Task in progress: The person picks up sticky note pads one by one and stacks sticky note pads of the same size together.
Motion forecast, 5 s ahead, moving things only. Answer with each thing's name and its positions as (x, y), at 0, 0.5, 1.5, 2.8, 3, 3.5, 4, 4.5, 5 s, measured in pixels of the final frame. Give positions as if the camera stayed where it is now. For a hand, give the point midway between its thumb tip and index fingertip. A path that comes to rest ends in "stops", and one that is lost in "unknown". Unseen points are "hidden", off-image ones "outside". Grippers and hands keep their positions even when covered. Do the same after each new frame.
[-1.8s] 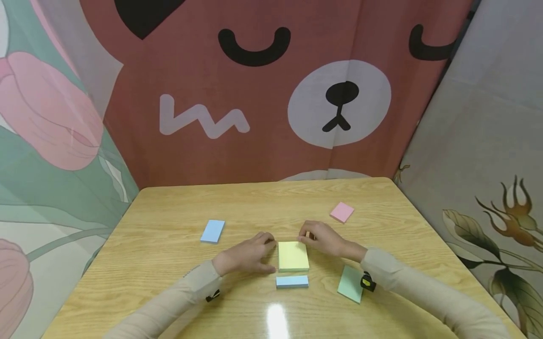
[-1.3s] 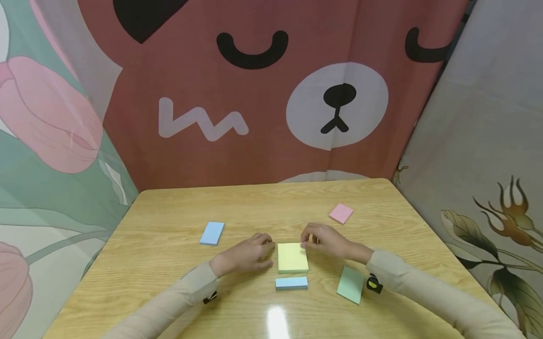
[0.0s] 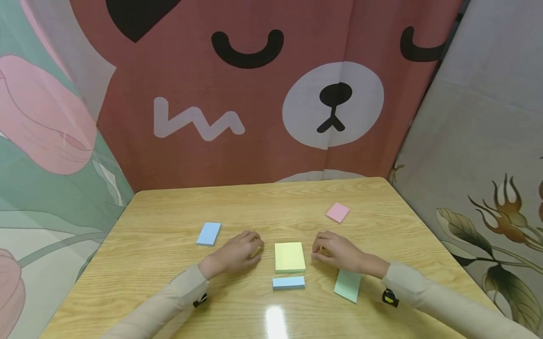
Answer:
left hand: (265, 253) (262, 253) (252, 249) (231, 236) (226, 234) (221, 232) (217, 233) stops
right hand: (315, 257) (324, 266) (336, 282) stops

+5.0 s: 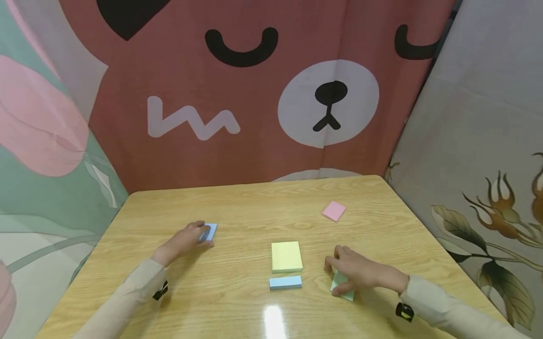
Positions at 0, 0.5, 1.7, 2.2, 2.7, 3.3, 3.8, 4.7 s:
green sticky note pad: (344, 282) (344, 282) (345, 284) (346, 284) (345, 285) (340, 279) (336, 274) (330, 262)
right hand: (332, 284) (334, 284) (339, 273) (339, 273) (339, 272) (335, 268) (333, 261) (329, 250)

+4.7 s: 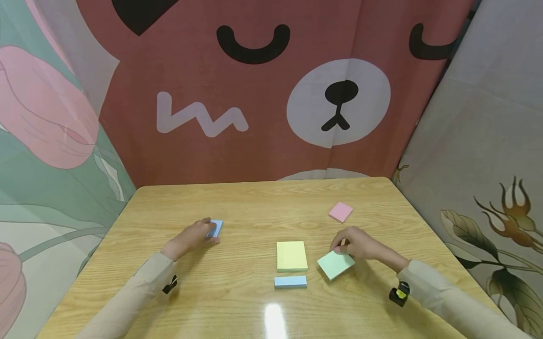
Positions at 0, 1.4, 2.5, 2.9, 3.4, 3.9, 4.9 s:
green sticky note pad: (336, 264) (329, 252) (316, 240) (311, 237) (307, 233) (304, 231) (292, 228)
right hand: (336, 251) (331, 241) (321, 230) (317, 227) (313, 225) (310, 222) (298, 220)

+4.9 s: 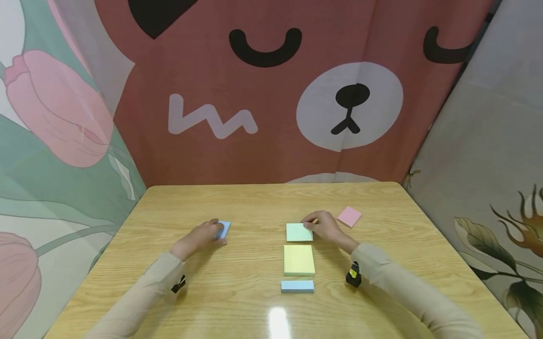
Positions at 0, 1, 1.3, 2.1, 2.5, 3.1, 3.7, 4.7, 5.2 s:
right hand: (306, 224) (299, 230) (300, 232) (309, 237) stops

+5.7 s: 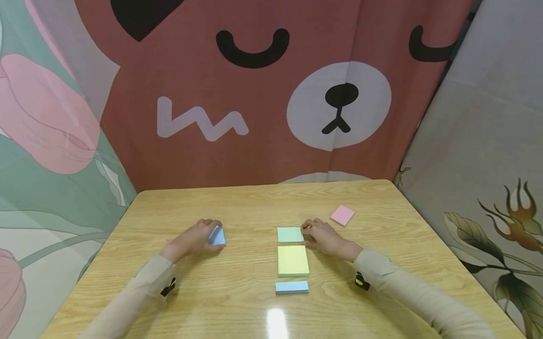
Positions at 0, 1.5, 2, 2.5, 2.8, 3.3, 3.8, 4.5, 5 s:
wide blue sticky note pad: (216, 235) (238, 231) (243, 230) (247, 229) (248, 229) (255, 228) (261, 228) (269, 228) (274, 229)
left hand: (224, 237) (246, 232) (252, 233) (255, 232) (257, 231) (263, 230) (271, 230) (280, 230) (285, 231)

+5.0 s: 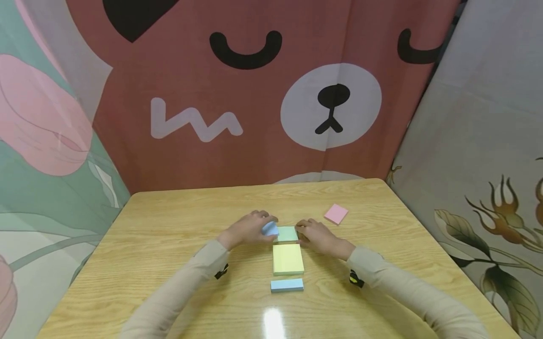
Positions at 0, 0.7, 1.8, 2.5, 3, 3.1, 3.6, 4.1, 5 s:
wide blue sticky note pad: (268, 228) (272, 228) (274, 229) (273, 232) (271, 231) (271, 231) (272, 232) (275, 232) (278, 233)
left hand: (280, 230) (283, 230) (284, 227) (281, 225) (270, 233) (269, 232) (270, 235) stops

